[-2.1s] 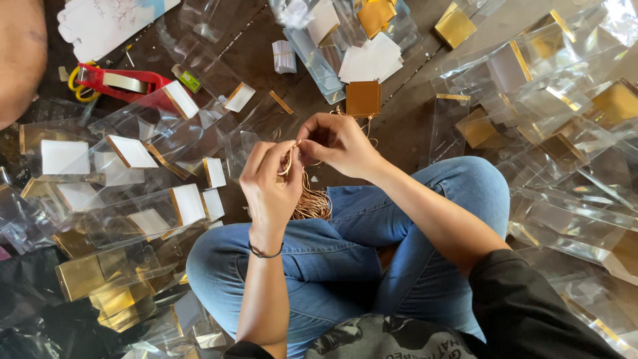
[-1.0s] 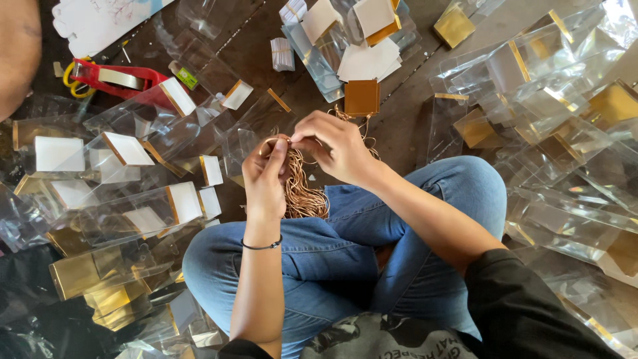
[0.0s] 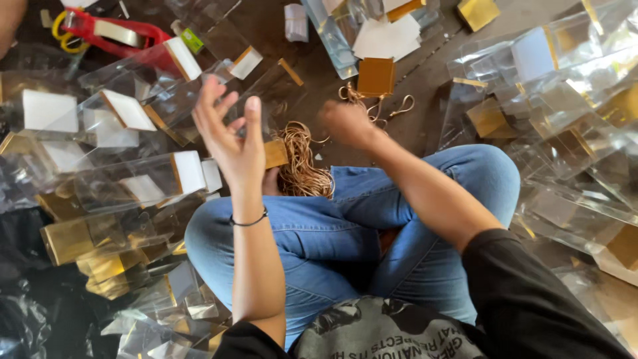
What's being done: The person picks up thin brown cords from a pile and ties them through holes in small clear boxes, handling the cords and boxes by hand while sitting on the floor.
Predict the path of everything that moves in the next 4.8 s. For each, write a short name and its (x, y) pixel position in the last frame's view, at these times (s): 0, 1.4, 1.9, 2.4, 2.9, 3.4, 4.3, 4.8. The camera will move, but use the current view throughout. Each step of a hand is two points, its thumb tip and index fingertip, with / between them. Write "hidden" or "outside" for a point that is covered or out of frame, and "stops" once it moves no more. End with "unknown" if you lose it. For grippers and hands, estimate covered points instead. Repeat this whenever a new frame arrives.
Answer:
thin brown cord: hidden (257, 141) (272, 116) (268, 101) (333, 129) (326, 117) (313, 123) (312, 119)
left hand: (252, 96)/(210, 76) (193, 117)/(205, 124) (247, 106)/(258, 116) (247, 100)/(269, 104) (329, 128)/(338, 109) (310, 120)/(319, 121) (321, 124)/(319, 123) (312, 125)/(311, 125)
right hand: (326, 130)/(333, 127) (293, 147)/(293, 146) (300, 124)/(305, 114) (302, 114)/(301, 109) (341, 120)/(335, 128) (343, 121)/(337, 99) (317, 114)/(329, 116) (319, 132)/(320, 133)

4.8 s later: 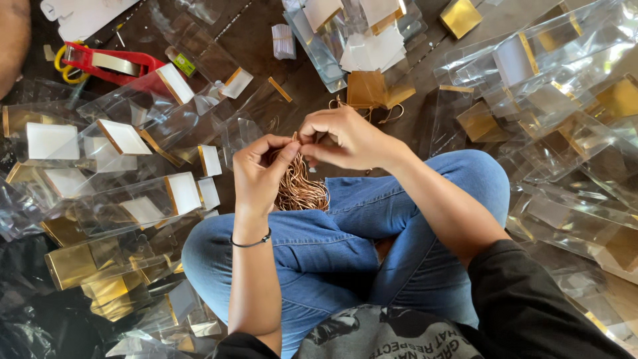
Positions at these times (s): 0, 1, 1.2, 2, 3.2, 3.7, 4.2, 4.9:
thin brown cord: (296, 139) (299, 142) (296, 139) (297, 132) (301, 124) (307, 124) (296, 132) (297, 143)
left hand: (297, 144)/(296, 144) (292, 137)/(295, 135) (286, 135)/(291, 131) (292, 140)/(290, 138) (291, 136)/(291, 136) (294, 139)/(296, 140) (295, 139)/(298, 140) (294, 140)/(294, 144)
right hand: (303, 151)/(304, 152) (301, 136)/(303, 130) (302, 138)/(300, 117) (307, 122)/(300, 122) (313, 110)/(307, 108) (322, 109)/(311, 100) (302, 127)/(297, 126) (302, 145)/(293, 129)

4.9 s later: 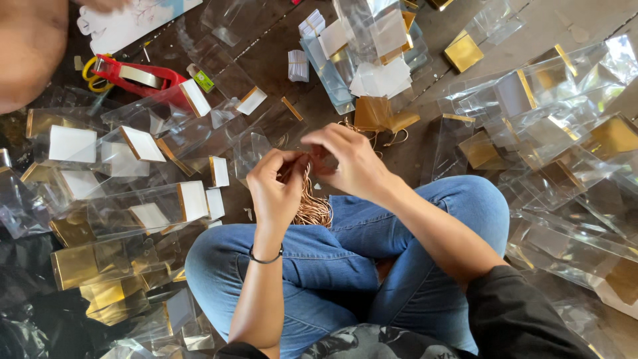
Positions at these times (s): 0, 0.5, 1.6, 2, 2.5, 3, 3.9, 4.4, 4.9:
thin brown cord: (308, 158) (288, 165) (298, 147) (305, 146) (312, 139) (306, 150) (305, 151) (309, 157) (307, 152)
left hand: (305, 155)/(305, 159) (299, 179)/(298, 177) (295, 149)/(298, 150) (301, 152)/(306, 148) (302, 150)/(309, 143) (300, 145)/(304, 140) (304, 153)/(304, 155) (305, 159)/(304, 148) (302, 153)/(305, 148)
right hand: (313, 160)/(306, 144) (299, 176)/(301, 178) (307, 155)/(303, 152) (313, 144)/(314, 144) (322, 131)/(319, 134) (313, 149)/(314, 154) (310, 163)/(310, 151) (312, 163)/(317, 157) (303, 155)/(313, 133)

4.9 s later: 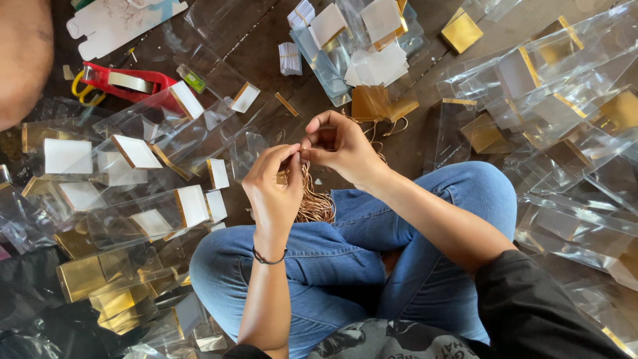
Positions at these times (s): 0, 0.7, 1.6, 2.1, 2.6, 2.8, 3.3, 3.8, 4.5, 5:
thin brown cord: (301, 152) (299, 155) (306, 149) (307, 150) (376, 133) hidden hidden hidden hidden hidden
thin brown cord: hidden hidden hidden hidden hidden hidden hidden (295, 176) (284, 146) (302, 158)
left hand: (296, 153)/(299, 148) (293, 157)/(292, 148) (302, 157)/(304, 139) (301, 158)/(306, 150) (284, 148)/(240, 118) (229, 150)/(194, 130) (239, 154)/(232, 134) (268, 145)/(260, 133) (257, 144)/(275, 154) (269, 147)/(278, 120)
right hand: (298, 155)/(306, 131) (299, 151)/(313, 129) (314, 138)/(316, 142) (314, 138)/(313, 139) (369, 139)/(397, 119) (317, 177)/(317, 162) (300, 185)/(300, 183) (300, 186)/(296, 180) (303, 156)/(305, 149) (302, 157)/(303, 154)

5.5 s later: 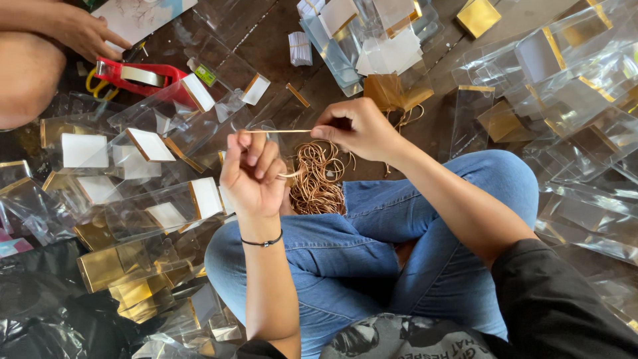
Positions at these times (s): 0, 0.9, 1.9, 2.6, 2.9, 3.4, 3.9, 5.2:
thin brown cord: (277, 132) (261, 146) (333, 151) (343, 146) (339, 142) (336, 135) (308, 140) (301, 157)
left hand: (232, 138)/(244, 142) (218, 146)/(225, 141) (324, 139)/(331, 111) (337, 149)/(347, 157) (328, 149)/(342, 155) (322, 144)/(336, 145) (300, 135)/(304, 132) (305, 164)/(306, 163)
right hand: (314, 133)/(316, 135) (296, 166)/(293, 169) (343, 140)/(328, 146) (355, 142)/(348, 142) (359, 141)/(342, 131) (344, 123)/(337, 128) (315, 142)/(314, 143) (312, 160)/(313, 167)

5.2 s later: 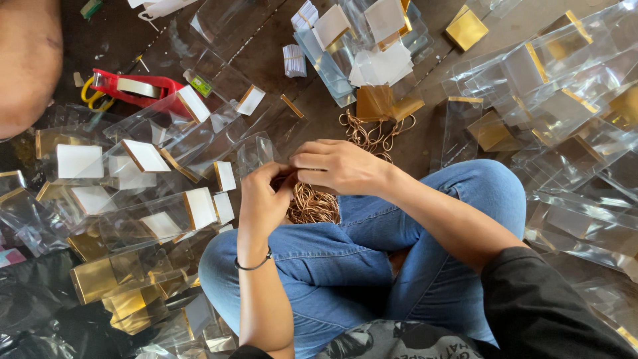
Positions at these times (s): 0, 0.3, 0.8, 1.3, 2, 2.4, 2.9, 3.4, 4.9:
thin brown cord: (292, 170) (304, 154) (307, 153) (301, 147) (321, 136) (304, 149) (299, 151) (301, 158) (297, 150)
left hand: (297, 175)/(297, 175) (297, 159)/(302, 155) (301, 159)/(303, 158) (298, 149)/(302, 147) (314, 157)/(320, 145) (296, 150)/(305, 147) (301, 156)/(306, 161) (304, 160)/(306, 165) (291, 152)/(295, 151)
right hand: (302, 173)/(303, 179) (306, 157)/(311, 155) (307, 148)/(305, 151) (304, 150)/(308, 147) (332, 117)/(330, 116) (309, 150)/(305, 152) (307, 155)/(309, 153) (303, 153)/(306, 158) (301, 152)/(302, 152)

